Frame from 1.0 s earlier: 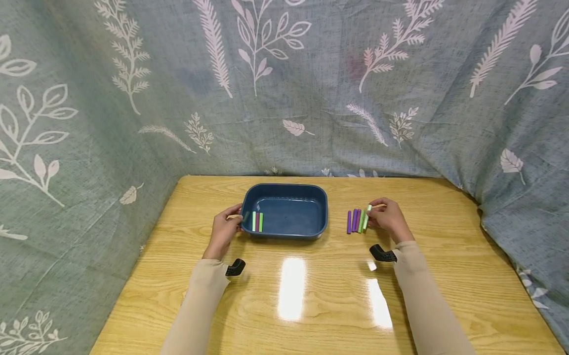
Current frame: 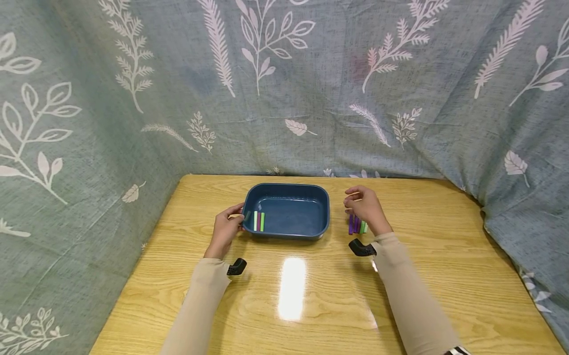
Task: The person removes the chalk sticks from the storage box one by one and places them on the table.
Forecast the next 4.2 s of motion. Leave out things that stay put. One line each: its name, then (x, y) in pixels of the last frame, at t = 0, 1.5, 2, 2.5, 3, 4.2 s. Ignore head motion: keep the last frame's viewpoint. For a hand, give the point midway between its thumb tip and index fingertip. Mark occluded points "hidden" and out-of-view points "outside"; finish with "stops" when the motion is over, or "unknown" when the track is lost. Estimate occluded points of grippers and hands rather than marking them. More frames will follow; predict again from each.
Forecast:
bright green chalk stick: (262, 222) (262, 222) (262, 222) (263, 221) (268, 218) (355, 206)
right hand: (338, 197) (264, 211) (258, 216) (255, 219) (261, 211) (351, 198)

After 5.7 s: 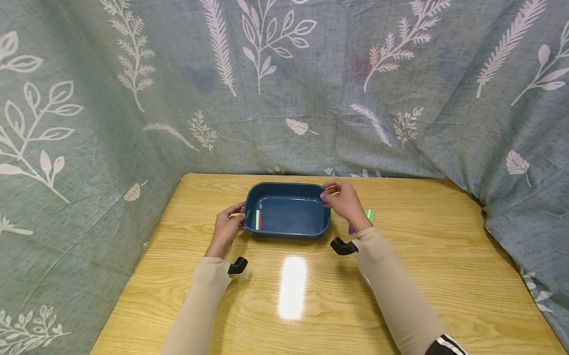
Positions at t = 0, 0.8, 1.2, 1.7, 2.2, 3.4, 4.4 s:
maroon chalk stick: (260, 220) (260, 220) (260, 220) (262, 220) (267, 217) (353, 204) (374, 223)
right hand: (316, 192) (257, 209) (254, 215) (253, 218) (259, 210) (348, 195) (357, 201)

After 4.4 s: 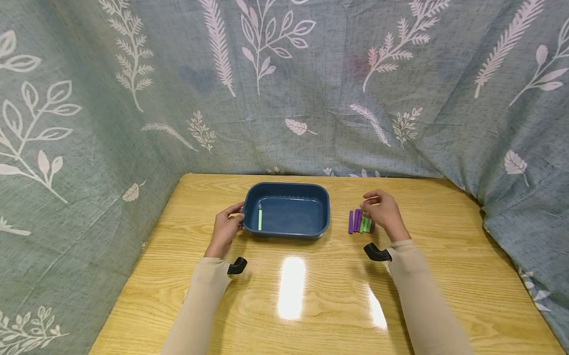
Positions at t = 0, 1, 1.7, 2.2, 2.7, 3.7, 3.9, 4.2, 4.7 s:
pale green chalk stick: (260, 220) (260, 220) (260, 220) (261, 220) (276, 208) (349, 197) (363, 203) (378, 215) (379, 224)
right hand: (356, 201) (263, 206) (251, 215) (251, 217) (268, 203) (344, 191) (358, 197) (373, 208) (378, 216)

